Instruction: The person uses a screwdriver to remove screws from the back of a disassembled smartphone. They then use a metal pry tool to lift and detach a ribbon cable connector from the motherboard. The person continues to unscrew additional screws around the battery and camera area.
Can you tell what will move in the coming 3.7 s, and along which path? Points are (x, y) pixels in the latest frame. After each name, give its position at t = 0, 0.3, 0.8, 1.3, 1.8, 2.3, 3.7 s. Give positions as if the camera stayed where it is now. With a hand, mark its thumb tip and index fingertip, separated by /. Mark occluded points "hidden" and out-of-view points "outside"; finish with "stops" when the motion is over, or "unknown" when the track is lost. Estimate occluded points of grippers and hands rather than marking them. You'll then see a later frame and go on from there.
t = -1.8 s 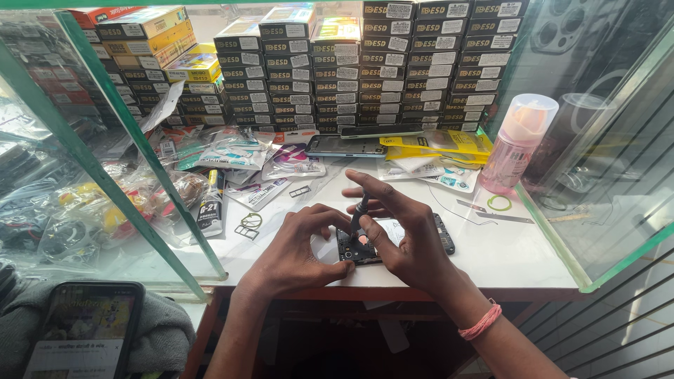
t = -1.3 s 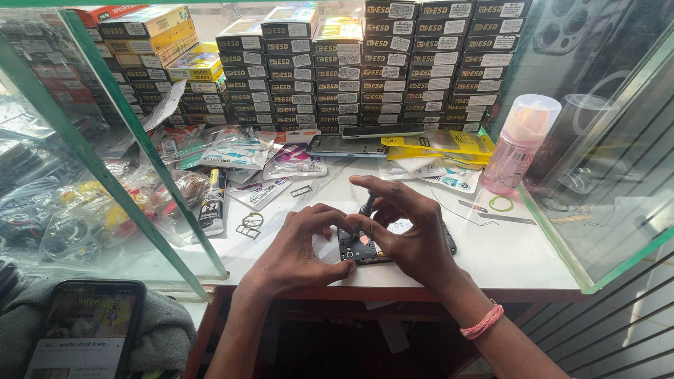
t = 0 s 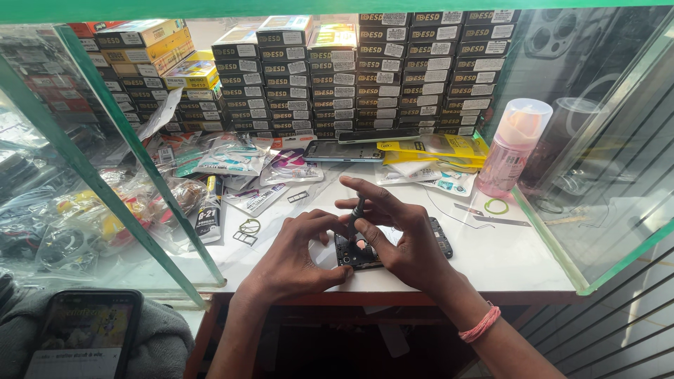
dark precision screwdriver: (358, 214) (357, 214) (357, 216) (357, 213) (356, 214) (357, 214) (345, 227)
left hand: (347, 274)/(348, 231) (347, 270)/(340, 238) (347, 269)/(339, 237) (345, 269)/(337, 236) (345, 269)/(336, 237) (343, 269)/(334, 238) (349, 265)/(316, 214)
right hand: (357, 225)/(345, 176) (353, 229)/(347, 178) (349, 232)/(345, 182) (350, 229)/(345, 178) (348, 233)/(346, 182) (348, 229)/(344, 181) (338, 239)/(333, 188)

